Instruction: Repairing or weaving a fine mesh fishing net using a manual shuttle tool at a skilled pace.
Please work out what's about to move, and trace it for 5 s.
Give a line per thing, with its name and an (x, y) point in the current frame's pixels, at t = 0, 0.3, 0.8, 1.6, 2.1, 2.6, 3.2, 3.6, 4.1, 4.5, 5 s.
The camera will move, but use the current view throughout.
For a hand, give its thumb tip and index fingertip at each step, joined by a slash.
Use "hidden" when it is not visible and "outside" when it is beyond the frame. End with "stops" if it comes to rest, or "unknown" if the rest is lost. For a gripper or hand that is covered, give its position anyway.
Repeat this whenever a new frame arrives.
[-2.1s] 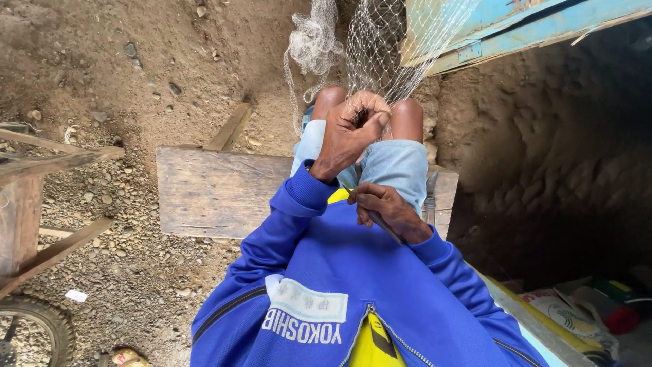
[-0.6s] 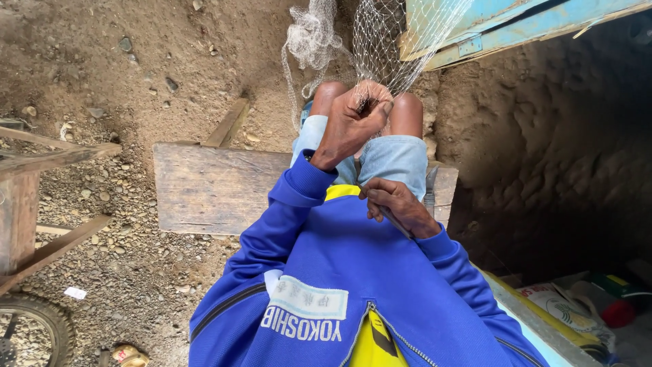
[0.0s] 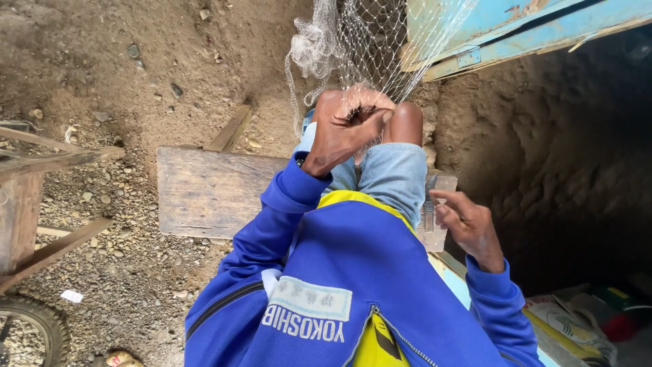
white mesh fishing net: (375, 53) (378, 55) (379, 53) (383, 49) (384, 44) (385, 45) (376, 33) (379, 23) (371, 27) (366, 32) (365, 27)
wooden netting shuttle: (358, 229) (340, 233) (288, 245) (450, 85) (394, 166) (367, 245) hidden hidden hidden hidden hidden
left hand: (393, 112)/(392, 110) (402, 120)/(399, 114) (398, 118)/(397, 120) (403, 114)/(402, 111) (401, 104)/(402, 102) (391, 96)/(390, 100) (388, 91)/(395, 80) (379, 70)/(382, 62) (361, 61)/(365, 59) (355, 66)/(358, 65) (365, 73)/(368, 75)
right hand: (439, 209)/(433, 192) (389, 259)/(374, 247) (320, 194)/(312, 165) (422, 98)/(423, 88) (402, 202)/(401, 198) (361, 228)/(351, 231) (404, 99)/(400, 69) (383, 101)/(394, 101) (383, 112)/(393, 115) (388, 114)/(397, 115) (479, 133)/(464, 120)

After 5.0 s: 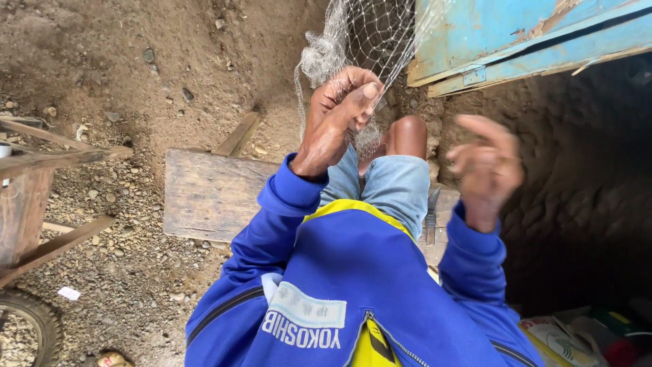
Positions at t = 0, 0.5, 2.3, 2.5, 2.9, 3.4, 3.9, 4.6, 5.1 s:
white mesh fishing net: (377, 45) (382, 52) (388, 59) (394, 56) (398, 58) (387, 57) (384, 52) (380, 54) (376, 54)
wooden netting shuttle: hidden (489, 197) hidden hidden hidden (412, 127) (502, 178) (472, 132) (456, 107)
left hand: (375, 87)/(378, 90) (371, 95)/(381, 98) (390, 118)/(394, 111) (399, 120)/(398, 109) (401, 114)/(399, 109) (369, 105)/(384, 103) (381, 103)/(388, 106) (410, 131)/(395, 109) (392, 113)/(395, 106)
right hand: (482, 149)/(468, 136) (498, 180)/(490, 173) unknown

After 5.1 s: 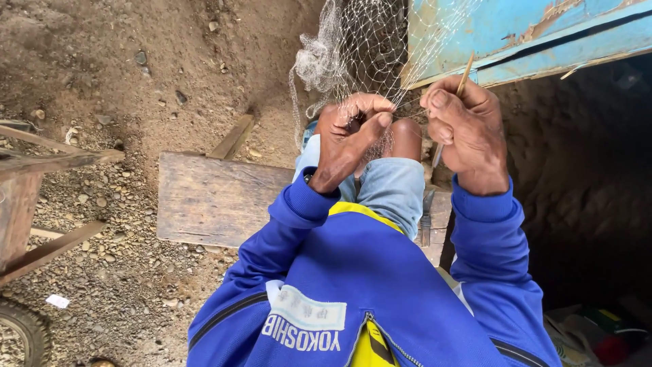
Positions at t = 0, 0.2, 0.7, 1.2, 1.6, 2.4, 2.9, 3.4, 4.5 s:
wooden netting shuttle: (453, 110) (453, 111) (504, 120) (573, 133) (566, 106) (562, 148) (484, 153) (426, 157) (403, 262)
left hand: (391, 116)/(394, 109) (393, 116)/(394, 112) (390, 116)/(391, 117) (384, 114)/(385, 114) (382, 119)/(389, 121) (373, 109)/(377, 106) (395, 137)/(389, 126) (372, 118)/(386, 124) (397, 119)/(403, 111)
right hand: (433, 99)/(424, 101) (433, 102)/(424, 105) (420, 121)/(420, 110) (588, 95)/(572, 103) (594, 44)/(570, 65) (596, 111)/(569, 123) (320, 239)/(317, 207) (433, 141)/(426, 129) (412, 314)/(412, 283)

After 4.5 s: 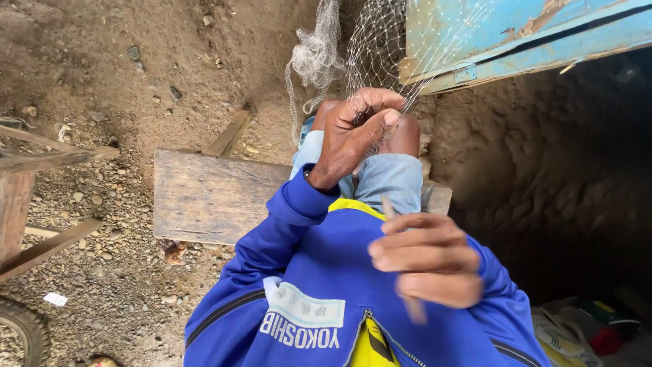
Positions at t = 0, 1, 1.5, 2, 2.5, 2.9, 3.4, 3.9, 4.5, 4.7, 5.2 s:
white mesh fishing net: (383, 55) (374, 44) (368, 33) (371, 44) (383, 50) (384, 47) (389, 53) (392, 53) (389, 56) (384, 56) (380, 47)
wooden netting shuttle: (402, 260) (602, 180) (496, 120) (492, 161) (474, 181) (472, 176) (465, 175) (461, 175) (455, 176) (459, 166) hidden
left hand: (395, 113)/(402, 104) (379, 93)/(382, 93) (349, 83)/(362, 76) (363, 88)/(372, 83) (366, 87)/(378, 80) (366, 96)/(377, 87) (357, 102)/(382, 97) (357, 101)/(363, 101) (348, 99)/(354, 99) (343, 98)/(351, 98) (330, 100)/(332, 101)
right hand: (411, 313)/(411, 282) (635, 141)/outside (512, 100)/(516, 85) (498, 149)/(495, 144) (480, 169)/(476, 161) (476, 164)/(472, 157) (471, 161)/(466, 154) (466, 162)/(463, 154) (460, 162)/(455, 154) (464, 154)/(463, 144) (471, 87)/(464, 94)

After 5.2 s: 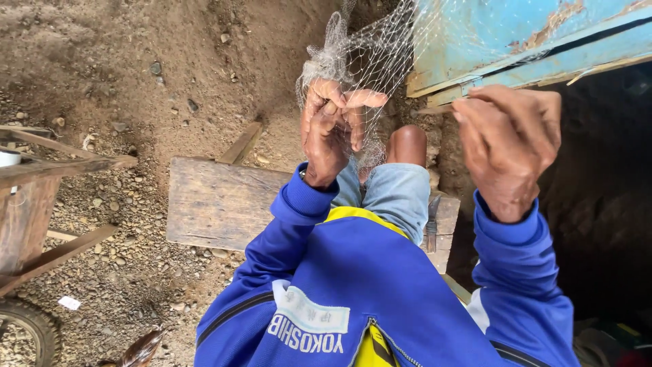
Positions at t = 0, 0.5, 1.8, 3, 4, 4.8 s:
white mesh fishing net: (381, 59) (376, 62) (375, 59) (388, 69) (386, 84) (393, 91)
wooden netting shuttle: hidden hidden (439, 60) hidden (402, 239) (366, 219)
left hand: (335, 108)/(337, 109) (338, 107)/(342, 110) (395, 116)/(389, 103) (391, 126)/(391, 107) (386, 135)/(393, 132) (395, 153)/(403, 147)
right hand: (467, 95)/(460, 102) (461, 70)/(444, 81) (430, 76)/(424, 79) (383, 242)/(382, 231) (399, 227)/(399, 218) (361, 211)/(359, 205)

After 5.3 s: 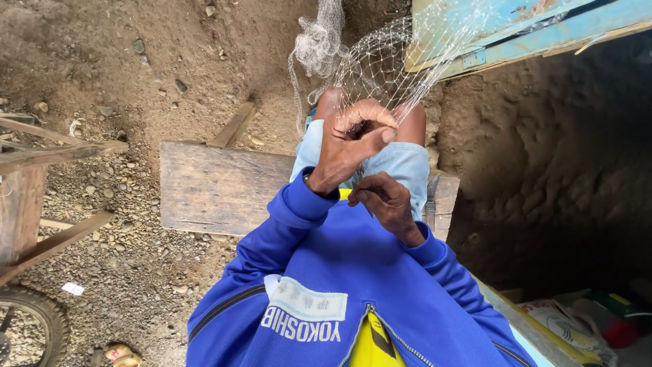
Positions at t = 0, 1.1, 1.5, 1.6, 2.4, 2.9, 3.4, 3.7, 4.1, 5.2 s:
white mesh fishing net: (385, 67) (372, 50) (373, 49) (376, 50) (376, 49) (377, 50) (374, 46) (380, 47) (379, 49) (373, 53)
wooden netting shuttle: (365, 204) (419, 97) (410, 88) (407, 92) (498, 79) (501, 76) (449, 114) (438, 149) (367, 267) hidden
left hand: (394, 135)/(396, 126) (389, 105)/(388, 106) (394, 107)/(394, 105) (398, 109)/(396, 106) (396, 106)/(392, 108) (395, 105)/(394, 105) (388, 102)/(390, 107) (398, 105)/(404, 108) (406, 105)/(405, 106) (384, 101)/(397, 100)
right hand: (359, 194)/(359, 188) (415, 94)/(411, 92) (400, 104)/(411, 85) (396, 105)/(398, 89) (427, 114)/(432, 108) (420, 105)/(418, 102) (424, 155)/(405, 155) (397, 194)/(395, 197) (363, 266)/(359, 262) (379, 229)/(376, 217)

